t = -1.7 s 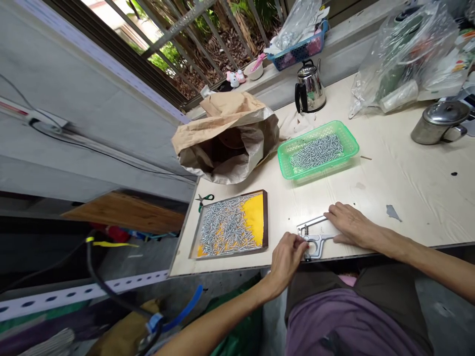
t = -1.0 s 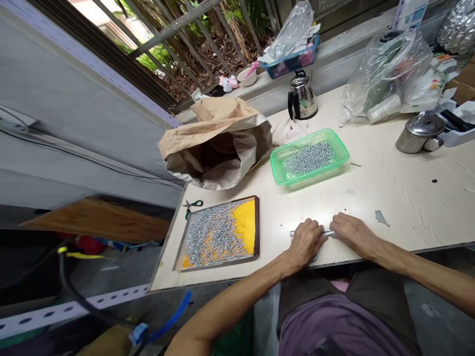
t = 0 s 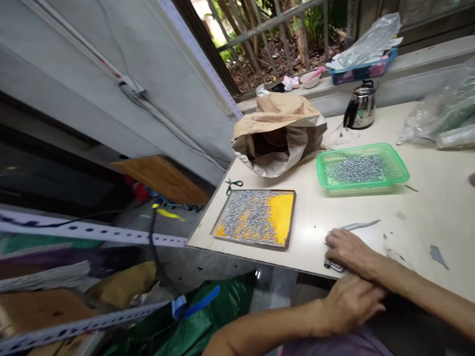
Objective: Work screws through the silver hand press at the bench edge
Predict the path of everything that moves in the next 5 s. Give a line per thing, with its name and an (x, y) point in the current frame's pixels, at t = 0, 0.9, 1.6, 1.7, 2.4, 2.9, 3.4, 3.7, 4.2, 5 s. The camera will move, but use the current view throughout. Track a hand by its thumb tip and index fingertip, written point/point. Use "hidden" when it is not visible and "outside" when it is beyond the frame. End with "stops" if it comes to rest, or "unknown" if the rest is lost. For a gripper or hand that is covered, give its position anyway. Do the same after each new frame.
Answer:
silver hand press: (340, 251) (341, 250) (343, 250) (344, 250) (344, 256) (342, 256) (344, 256) (359, 252) (362, 250) (338, 256)
left hand: (381, 307)/(382, 292) (268, 213)/(270, 213) (330, 254)/(327, 255) (330, 254)/(327, 256) (345, 266)/(324, 268) (343, 266)/(323, 269) (334, 260)/(324, 263) (358, 264)/(360, 238) (358, 251)/(354, 249) (382, 309)/(383, 283)
right hand: (333, 248)/(334, 256) (355, 232)/(347, 223) (365, 255)/(363, 263) (366, 255)/(363, 263) (365, 262)/(362, 269) (365, 268)/(354, 228) (366, 264)/(360, 238) (366, 262)/(361, 241) (373, 245)/(372, 254) (335, 248)/(337, 252)

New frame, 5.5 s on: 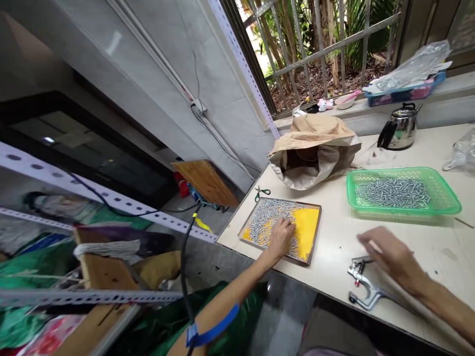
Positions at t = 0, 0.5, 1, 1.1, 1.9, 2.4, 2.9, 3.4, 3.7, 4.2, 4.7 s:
silver hand press: (367, 283) (377, 286) (378, 290) (378, 291) (378, 291) (377, 288) (401, 291) (399, 275) (373, 271) (368, 268) (372, 272)
small silver screw: hidden (319, 237) (357, 285) (357, 286) (359, 290) (354, 288) hidden hidden hidden hidden hidden
left hand: (293, 227)/(295, 231) (316, 240)/(318, 243) (358, 286)/(354, 289) (358, 287)/(354, 292) (369, 295)/(350, 302) (360, 291)/(347, 299) (395, 305)/(404, 276) (398, 281)/(398, 267) (418, 320)/(420, 295) (398, 333)/(395, 324) (295, 233)/(295, 239)
right hand: (366, 240)/(357, 239) (404, 300)/(397, 302) (421, 317)/(406, 318) (422, 317)/(407, 320) (400, 309)/(394, 272) (402, 304)/(390, 263) (407, 307)/(401, 270) (409, 283)/(404, 267) (412, 261)/(410, 256) (353, 264)/(354, 273) (387, 210)/(381, 206)

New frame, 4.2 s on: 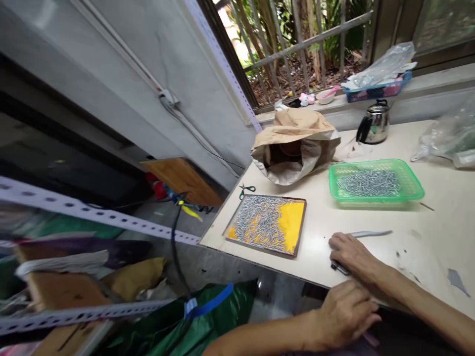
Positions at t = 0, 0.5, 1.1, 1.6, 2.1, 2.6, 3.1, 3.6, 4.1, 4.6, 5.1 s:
silver hand press: (346, 253) (349, 256) (351, 256) (353, 259) (351, 266) (349, 268) (349, 269) (366, 265) (367, 257) (346, 263) (346, 264)
small silver screw: hidden hidden (330, 249) (337, 260) (338, 268) (339, 272) hidden hidden hidden hidden hidden
left hand: (370, 306)/(368, 298) (279, 228)/(280, 233) (328, 249)/(325, 252) (339, 262)/(331, 268) (346, 275)/(329, 277) (352, 280)/(329, 281) (344, 272)/(338, 267) (369, 277)/(371, 256) (373, 272)/(374, 255) (391, 307)/(390, 281) (281, 234)/(282, 238)
right hand: (334, 251)/(334, 259) (360, 199)/(356, 196) (380, 268)/(375, 278) (381, 270)/(373, 279) (376, 275)/(370, 280) (369, 280)/(359, 238) (371, 276)/(360, 247) (381, 279)/(376, 257) (379, 268)/(375, 246) (356, 244)/(354, 247) (336, 241)/(328, 243)

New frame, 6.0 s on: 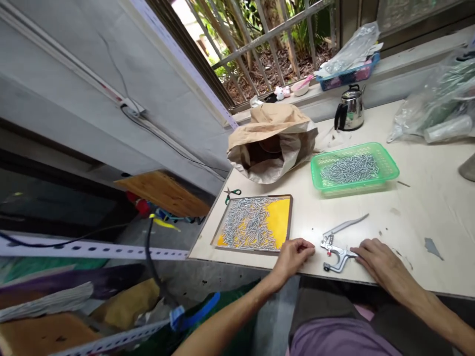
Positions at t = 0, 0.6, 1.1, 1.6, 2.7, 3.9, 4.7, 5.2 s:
silver hand press: (339, 250) (341, 253) (343, 256) (342, 255) (361, 247) (337, 243) (337, 247) (341, 245)
small silver screw: (315, 247) (328, 255) (330, 261) (330, 260) hidden hidden hidden hidden
left hand: (311, 247)/(311, 249) (332, 259)/(327, 265) (339, 264)/(329, 269) (338, 263)/(327, 270) (363, 257)/(362, 240) (372, 301)/(372, 294) (268, 228)/(268, 234) (324, 244)/(324, 246)
right hand: (358, 253)/(352, 252) (361, 254)/(357, 261) (360, 264)/(351, 242) (365, 262)/(347, 223) (368, 252)/(365, 241) (330, 237)/(329, 249) (347, 212)/(344, 210) (358, 249)/(359, 257)

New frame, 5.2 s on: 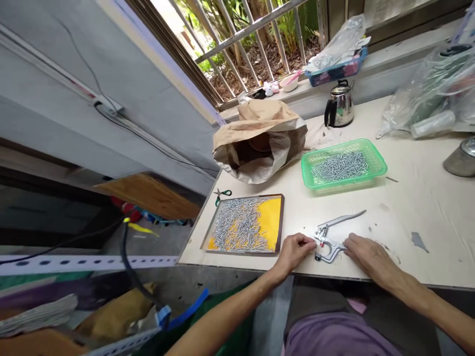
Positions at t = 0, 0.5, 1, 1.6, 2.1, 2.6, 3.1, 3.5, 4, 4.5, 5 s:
silver hand press: (331, 243) (333, 245) (332, 249) (332, 249) (350, 247) (351, 244) (329, 247) (327, 247) (329, 249) stops
small silver screw: (315, 241) (320, 246) (321, 252) hidden hidden hidden hidden hidden hidden hidden hidden
left hand: (315, 243)/(314, 244) (322, 249)/(316, 256) (327, 255)/(313, 262) (325, 251)/(321, 250) (349, 261)/(354, 236) (354, 251)/(356, 239) (368, 277)/(369, 258) (362, 272)/(369, 258) (349, 285)/(356, 278) (264, 234)/(266, 235) (266, 228)/(268, 231)
right hand: (348, 246)/(349, 254) (351, 249)/(348, 256) (351, 256)/(341, 222) (351, 252)/(339, 227) (363, 257)/(355, 236) (364, 250)/(358, 237) (344, 222)/(342, 223) (315, 246)/(318, 254) (326, 236)/(324, 243) (342, 253)/(335, 250) (345, 253)/(344, 257)

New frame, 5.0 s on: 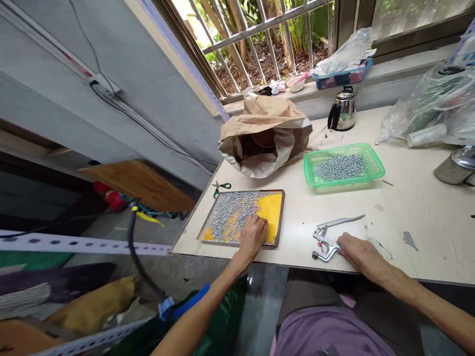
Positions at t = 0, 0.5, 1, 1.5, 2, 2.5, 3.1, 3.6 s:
silver hand press: (329, 242) (318, 222) (321, 223) (322, 225) (322, 240) (322, 249) (323, 248) (340, 242)
small silver screw: hidden (296, 229) (309, 220) (311, 227) (314, 243) (314, 252) (313, 252) hidden
left hand: (266, 222)/(268, 225) (296, 228)/(296, 231) (306, 221)/(307, 224) (310, 228)/(308, 233) (316, 245)/(308, 252) (320, 255)/(309, 263) (315, 251)/(310, 256) (339, 251)/(342, 234)
right hand: (341, 248)/(340, 252) (326, 239)/(322, 242) (335, 189)/(331, 185) (344, 231)/(337, 235) (352, 246)/(341, 250) (345, 256)/(332, 219) (346, 250)/(340, 232) (351, 249)/(346, 236)

